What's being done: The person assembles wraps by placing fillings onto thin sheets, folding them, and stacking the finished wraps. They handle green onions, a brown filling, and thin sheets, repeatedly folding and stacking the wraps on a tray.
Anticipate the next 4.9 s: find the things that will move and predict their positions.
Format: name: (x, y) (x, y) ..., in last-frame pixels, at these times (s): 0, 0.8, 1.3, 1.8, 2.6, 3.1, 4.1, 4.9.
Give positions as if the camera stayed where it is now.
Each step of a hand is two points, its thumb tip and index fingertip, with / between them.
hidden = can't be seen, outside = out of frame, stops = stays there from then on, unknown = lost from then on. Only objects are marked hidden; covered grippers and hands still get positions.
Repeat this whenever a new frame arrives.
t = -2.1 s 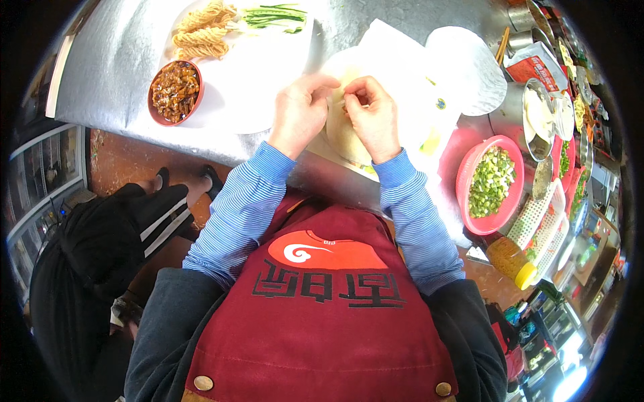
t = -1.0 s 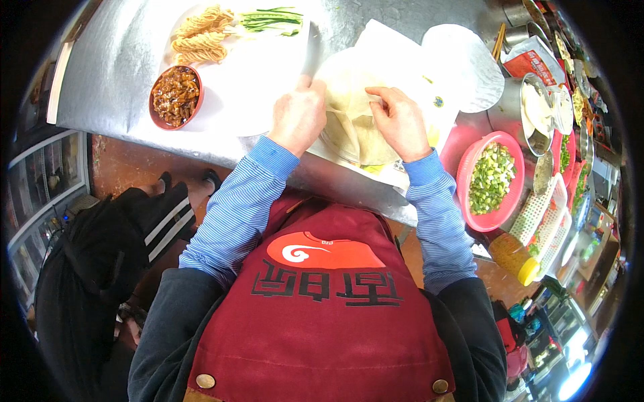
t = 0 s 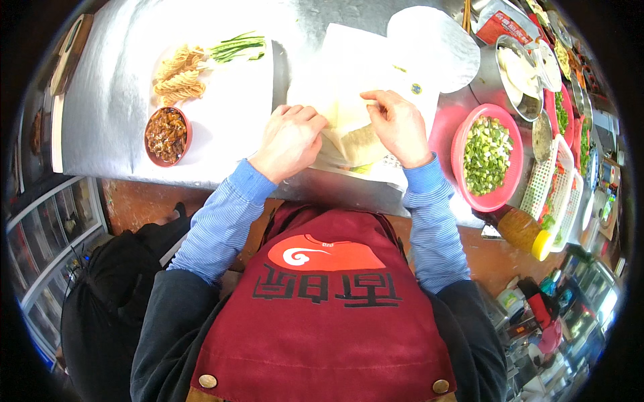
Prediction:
thin round pancake sheet: (344, 123) (341, 117) (348, 111) (349, 109) (342, 113) (352, 115) (357, 112) (368, 122)
left hand: (314, 135)/(323, 126) (309, 169)/(329, 157) (343, 76)/(354, 86) (337, 80)/(347, 84) (371, 81)/(366, 76) (390, 80)/(390, 73) (346, 58)/(337, 56) (381, 88)/(379, 80)
right hand: (373, 105)/(366, 95) (373, 105)/(367, 97) (358, 124)/(345, 102) (356, 124)/(368, 90) (376, 130)/(375, 127) (400, 130)/(404, 122) (404, 141)/(407, 139) (395, 88)/(378, 60)

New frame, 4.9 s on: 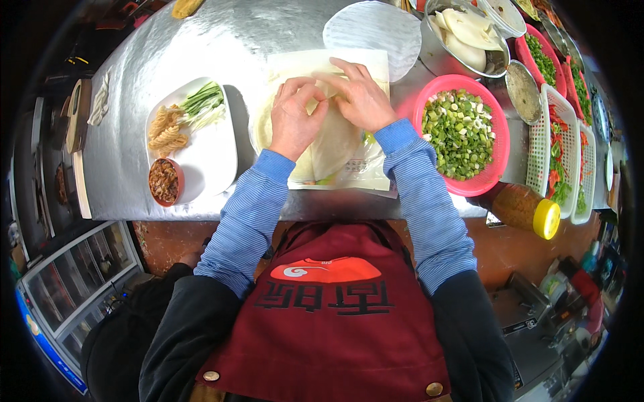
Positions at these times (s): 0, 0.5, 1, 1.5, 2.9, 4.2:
thin round pancake sheet: (324, 136) (318, 132) (326, 129) (327, 149) (329, 148) (394, 209)
left hand: (324, 101)/(320, 94) (299, 77)/(307, 70) (302, 74)/(301, 74) (321, 126)/(330, 114) (302, 206)/(309, 198) (302, 187)/(304, 161)
right hand: (344, 95)/(317, 75) (328, 94)/(323, 87) (352, 126)/(343, 116) (340, 128)/(340, 124) (327, 125)/(323, 121) (401, 185)/(391, 176)

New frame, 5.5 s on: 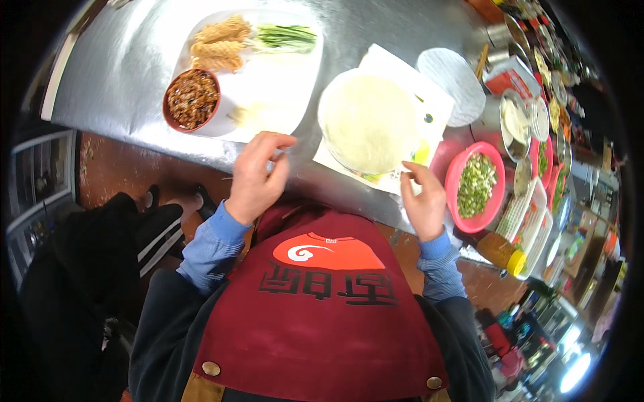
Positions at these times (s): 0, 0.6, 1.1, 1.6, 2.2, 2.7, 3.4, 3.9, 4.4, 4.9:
thin round pancake sheet: (370, 121) (370, 121) (362, 135) (362, 133) (357, 134) (358, 134) (362, 131) stops
left hand: (280, 156)/(290, 143) (323, 135)/(323, 122) (333, 143)/(340, 127) (340, 166)/(348, 148) (324, 142)/(333, 129) (348, 121)/(343, 99) (332, 113)/(333, 112) (341, 113)/(340, 110) stops
right hand: (405, 176)/(406, 164) (368, 124)/(364, 117) (340, 112)/(344, 113) (333, 115)/(341, 102) (354, 106)/(351, 108) (355, 110)/(353, 102) (349, 120)/(346, 119) (351, 118)/(351, 121) (353, 114)/(351, 119) (349, 110)/(349, 117)

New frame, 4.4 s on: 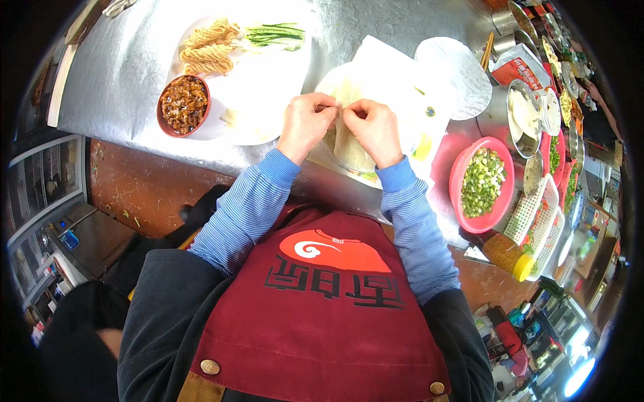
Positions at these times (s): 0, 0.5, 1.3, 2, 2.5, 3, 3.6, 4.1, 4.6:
thin round pancake sheet: (350, 128) (351, 129) (343, 126) (346, 125) (360, 125) (367, 123) (360, 122) (365, 123) (369, 126)
left hand: (333, 109)/(337, 106) (333, 111)/(335, 105) (313, 116)/(316, 112) (327, 125)/(329, 92) (341, 128)/(345, 94) (346, 116)/(349, 91) (386, 81)/(385, 83) (399, 87)/(397, 89) (414, 99)/(416, 102)
right hand: (347, 111)/(347, 115) (344, 106)/(345, 113) (345, 112)/(340, 105) (355, 109)/(348, 91) (381, 115)/(377, 94) (394, 123)/(391, 103) (386, 129)/(382, 117) (397, 144)/(394, 135) (401, 151)/(402, 143)

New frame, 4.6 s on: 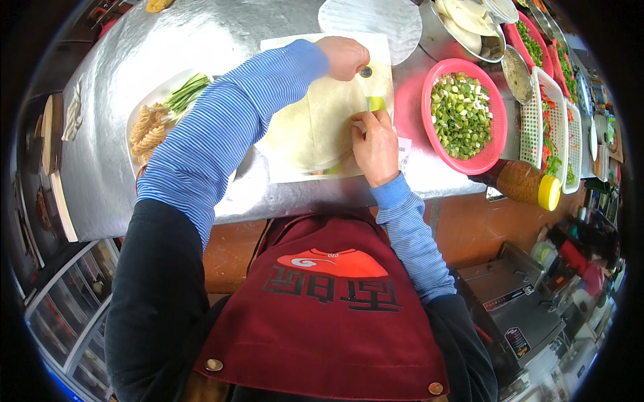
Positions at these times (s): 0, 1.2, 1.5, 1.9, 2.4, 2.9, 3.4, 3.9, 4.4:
thin round pancake sheet: (314, 121) (319, 114) (326, 123) (322, 117) (317, 121) (331, 129) (336, 131) (337, 131) (328, 136)
left hand: (344, 68)/(349, 70) (305, 65)/(296, 66) (330, 83)/(328, 81) (314, 74)/(316, 70) (313, 61)/(308, 60) (316, 58)/(310, 59) (311, 58)/(310, 56) (312, 152)/(327, 145) (312, 162)/(320, 152)
right hand: (358, 127)/(356, 119) (363, 116)/(363, 113) (364, 99)/(354, 79) (345, 86)/(331, 75) (331, 92)/(325, 86) (347, 140)/(342, 129) (335, 163)/(329, 144) (374, 124)/(373, 112) (333, 107)/(327, 100)

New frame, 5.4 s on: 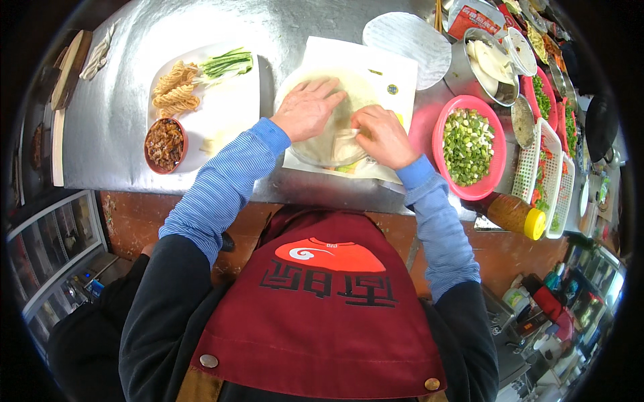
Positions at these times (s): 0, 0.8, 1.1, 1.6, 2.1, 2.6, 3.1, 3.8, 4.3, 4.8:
thin round pancake sheet: (344, 139) (405, 202) (350, 168) (220, 132) (223, 140) stops
left hand: (326, 110)/(342, 93) (377, 167)/(390, 143) (353, 190)/(357, 161) (215, 129)/(217, 115) (242, 175)/(249, 162) (286, 173)/(293, 166) (292, 115)/(288, 106) (304, 110)/(304, 110) (293, 113)/(293, 111) (291, 121)/(292, 117)
right hand: (361, 133)/(356, 126) (412, 191)/(408, 178) (353, 168)/(358, 154) (237, 116)/(238, 106) (324, 180)/(321, 172) (291, 112)/(304, 111) (305, 105)/(308, 113) (309, 116)/(315, 112) (325, 114)/(327, 107) (328, 117)/(335, 99)

